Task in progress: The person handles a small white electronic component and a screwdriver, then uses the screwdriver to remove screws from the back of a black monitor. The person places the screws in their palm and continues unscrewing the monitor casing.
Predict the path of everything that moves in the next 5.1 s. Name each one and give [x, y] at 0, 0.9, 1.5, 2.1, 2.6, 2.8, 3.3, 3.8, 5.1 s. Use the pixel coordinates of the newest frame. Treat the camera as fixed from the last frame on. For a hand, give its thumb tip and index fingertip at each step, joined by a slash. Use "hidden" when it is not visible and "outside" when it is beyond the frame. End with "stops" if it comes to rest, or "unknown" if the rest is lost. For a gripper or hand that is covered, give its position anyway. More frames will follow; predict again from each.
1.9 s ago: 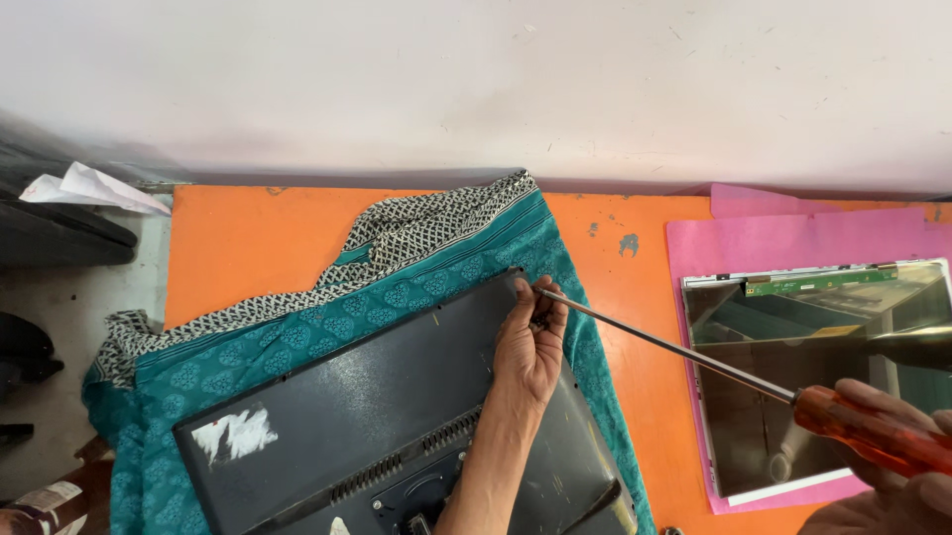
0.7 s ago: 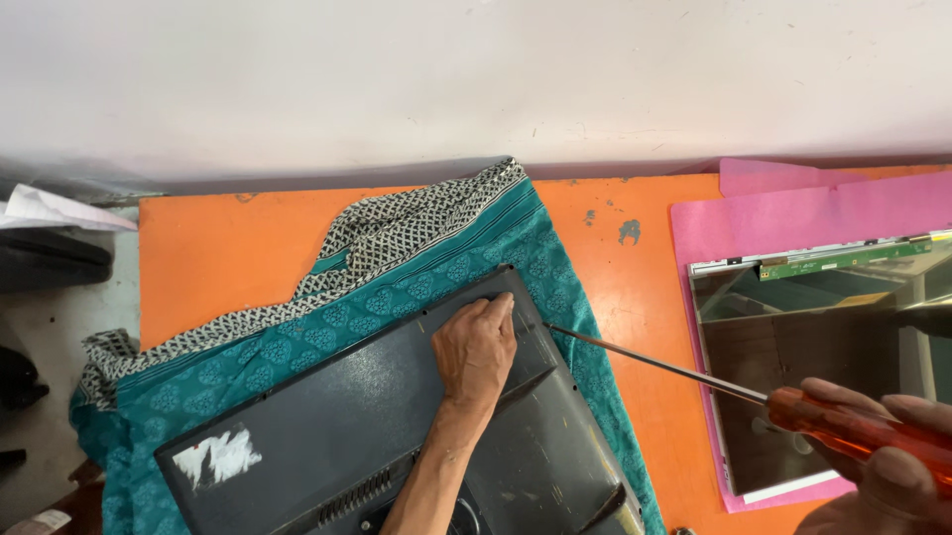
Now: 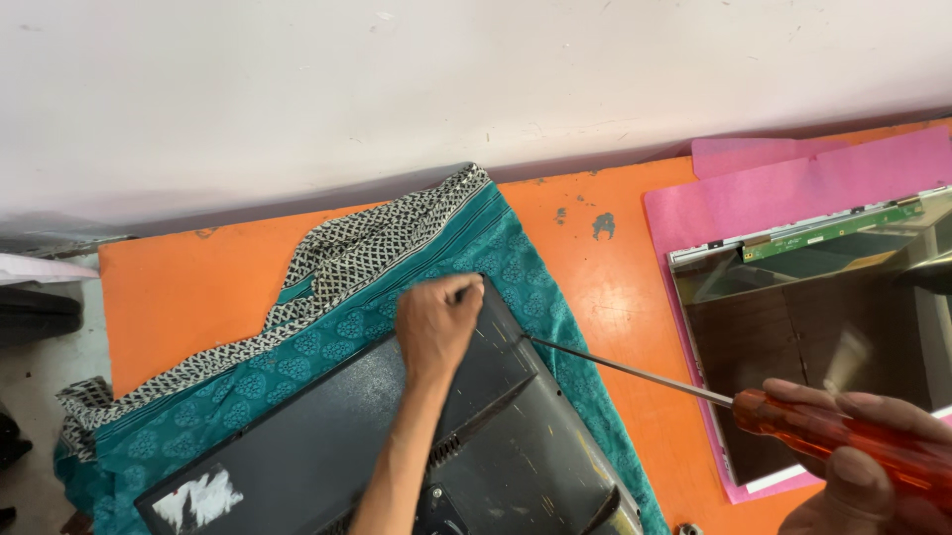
long screwdriver with red-orange handle: [741, 407] [726, 376] [658, 296] [629, 280] [565, 287] [545, 279] [525, 279] [535, 276] [526, 264]
left hand: [477, 290]/[476, 285] [475, 272]/[480, 265] [482, 271]/[485, 266] [488, 286]/[487, 269] [503, 297]/[483, 278] [502, 295]/[485, 279] [504, 289]/[487, 275] stops
right hand: [852, 425]/[836, 387] [853, 417]/[845, 381] [753, 312]/[882, 273] [699, 287]/[808, 250] [586, 281]/[702, 201] [555, 275]/[632, 205] [504, 279]/[582, 198] [517, 256]/[576, 180] [521, 236]/[574, 174]

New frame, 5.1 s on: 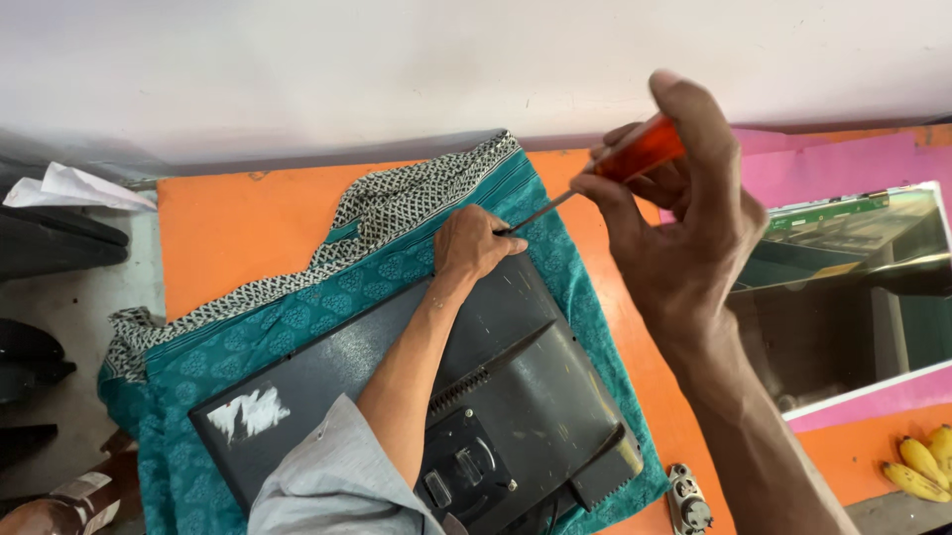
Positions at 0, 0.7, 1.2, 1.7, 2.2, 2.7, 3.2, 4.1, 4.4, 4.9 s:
long screwdriver with red-orange handle: [593, 177] [587, 181] [591, 182] [590, 183] [622, 156] [715, 316] [723, 344] [725, 357] [720, 360] [746, 346]
handful of small black screws: hidden hidden hidden hidden [429, 354] [422, 358] [419, 360] [406, 362] stops
left hand: [523, 247]/[507, 240] [524, 246]/[506, 239] [524, 246]/[508, 237] [524, 244]/[508, 230] [412, 336]/[431, 307] [402, 348]/[429, 310] [405, 347]/[420, 325] [357, 349]/[408, 311] [358, 348]/[410, 310] [405, 357]/[416, 308]
right hand: [582, 164]/[655, 89] [575, 182]/[644, 109] [593, 171]/[652, 114] [591, 172]/[662, 115] [642, 131]/[712, 71] [757, 319]/[783, 284] [763, 349]/[788, 312] [773, 370]/[789, 338] [775, 371]/[775, 333] [809, 375]/[803, 355]

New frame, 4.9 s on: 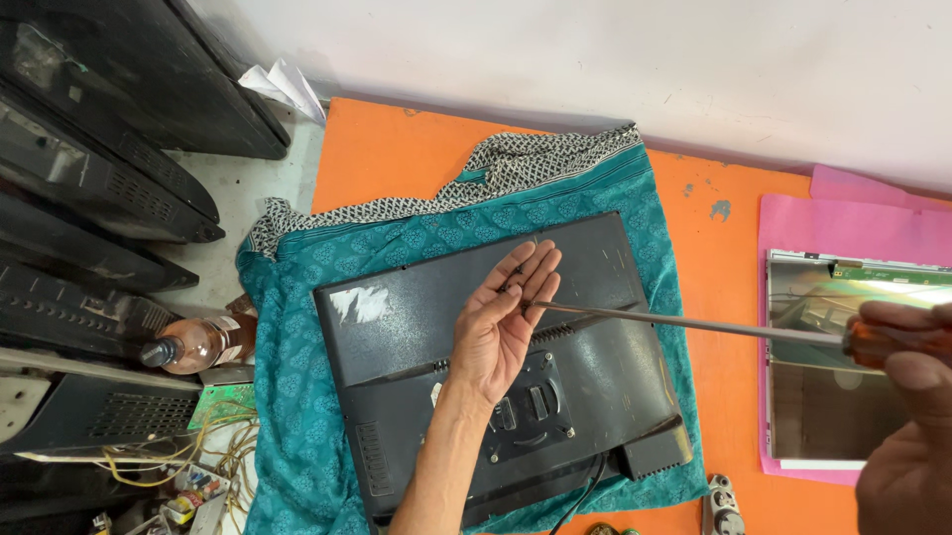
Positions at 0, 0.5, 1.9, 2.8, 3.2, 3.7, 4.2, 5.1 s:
long screwdriver with red-orange handle: [848, 342] [852, 333] [639, 291] [251, 281] [174, 297] [188, 280] [210, 282] [465, 271]
handful of small black screws: [515, 287] [514, 284] hidden hidden hidden hidden [344, 339] [339, 344]
left hand: [517, 283]/[533, 246] [525, 290]/[534, 245] [389, 304]/[413, 307] [319, 300]/[331, 297] [319, 297]/[332, 301] [315, 316]/[331, 306] [320, 330]/[337, 310] [286, 333]/[339, 294]
right hand: [910, 375]/[907, 357] [914, 369]/[883, 361] [668, 293]/[691, 268] [287, 269]/[244, 218] [205, 298]/[113, 234] [215, 276]/[127, 208] [213, 288]/[144, 208] [480, 264]/[490, 243]

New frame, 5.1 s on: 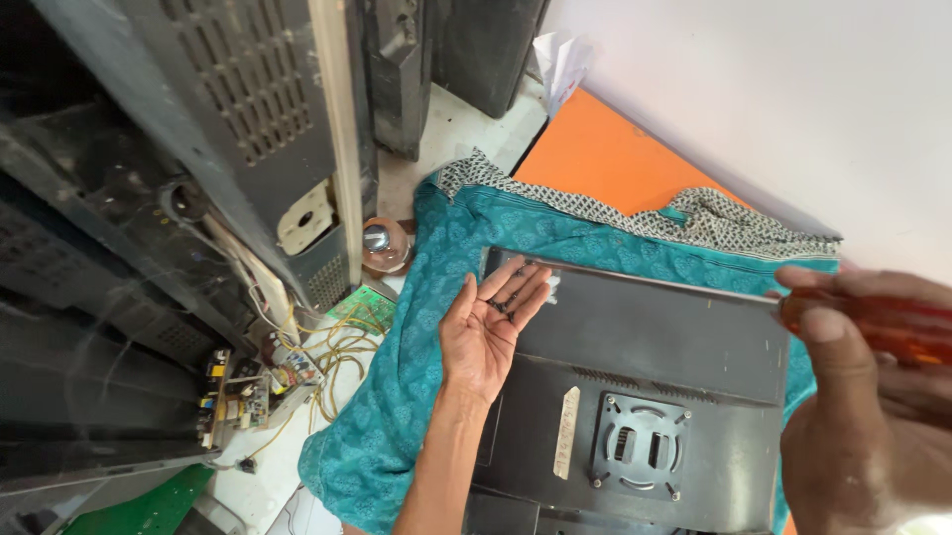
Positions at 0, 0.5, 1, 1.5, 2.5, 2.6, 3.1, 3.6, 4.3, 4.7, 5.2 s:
long screwdriver with red-orange handle: [785, 308] [808, 359] [855, 362] [867, 389] [622, 372] [648, 359] [681, 333] [596, 244] [787, 229] [828, 253] [783, 259]
handful of small black screws: [503, 306] [523, 302] [526, 303] [530, 309] [588, 372] [586, 364] hidden hidden hidden hidden hidden
left hand: [466, 273]/[520, 262] [479, 268]/[537, 255] [495, 268]/[541, 255] [514, 278]/[542, 257] [571, 335]/[601, 316] [571, 331]/[599, 314] [555, 289]/[567, 295] [563, 274]/[554, 263] [564, 276]/[566, 258] [563, 270]/[569, 255] [563, 281]/[573, 267]
right hand: [817, 310]/[841, 296] [848, 355]/[878, 339] [921, 366]/[920, 340] [893, 401]/[900, 383] [611, 370]/[615, 348] [622, 356]/[624, 342] [626, 284]/[626, 287] [585, 269]/[590, 272] [772, 234]/[799, 162] [836, 246]/[871, 223] [810, 245]/outside

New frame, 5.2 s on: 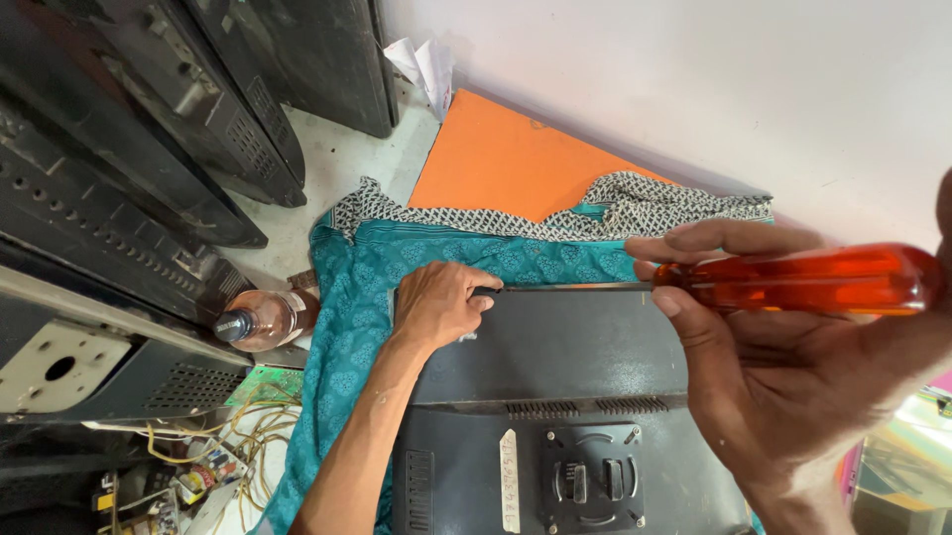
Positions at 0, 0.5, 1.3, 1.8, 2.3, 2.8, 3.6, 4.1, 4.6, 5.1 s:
long screwdriver with red-orange handle: [672, 281] [651, 280] [581, 349] [574, 343] [555, 329] [550, 319] [551, 297] [543, 284] [541, 279] [552, 295]
left hand: [488, 304]/[498, 285] [486, 306]/[491, 287] [505, 317]/[471, 313] [504, 322]/[460, 303] [507, 318]/[459, 301] [508, 316]/[462, 302] [507, 315]/[466, 303] [507, 315]/[464, 304] [507, 314]/[473, 298] [503, 314]/[481, 286]
right hand: [689, 271]/[936, 187] [655, 267]/[904, 178] [564, 375]/[653, 351] [591, 372]/[663, 315] [559, 341]/[652, 300] [549, 322]/[622, 272] [550, 301]/[610, 234] [536, 293]/[607, 216] [543, 278]/[602, 199] [546, 281]/[604, 208]

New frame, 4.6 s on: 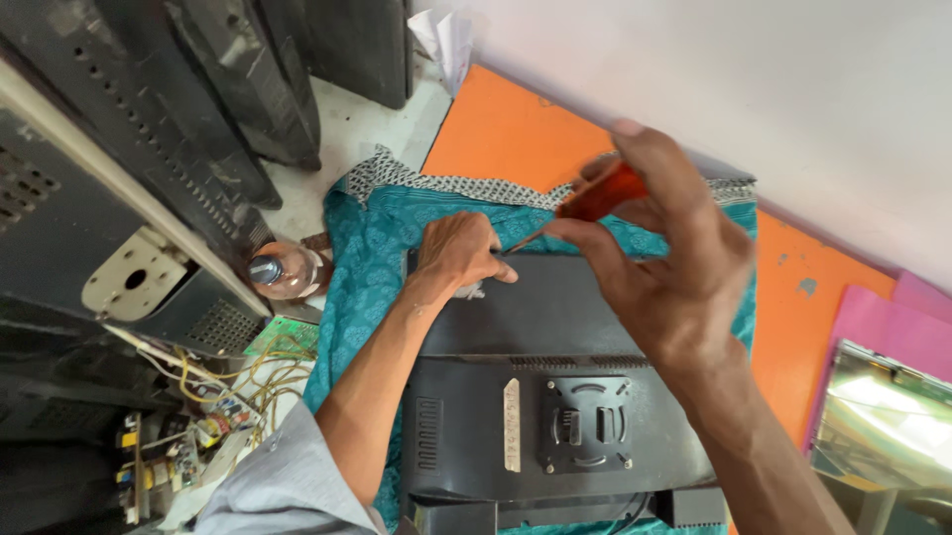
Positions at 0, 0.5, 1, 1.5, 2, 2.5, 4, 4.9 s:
left hand: [510, 281]/[479, 265] [506, 280]/[486, 255] [507, 280]/[488, 254] [506, 281]/[488, 254] [505, 282]/[489, 253] [498, 271]/[487, 253] [503, 281]/[485, 256] [514, 280]/[501, 243]
right hand: [563, 220]/[630, 133] [567, 221]/[632, 139] [562, 225]/[628, 146] [553, 217]/[620, 134] [557, 218]/[609, 146] [565, 231]/[577, 165] [561, 235]/[595, 157] [548, 214]/[598, 119]

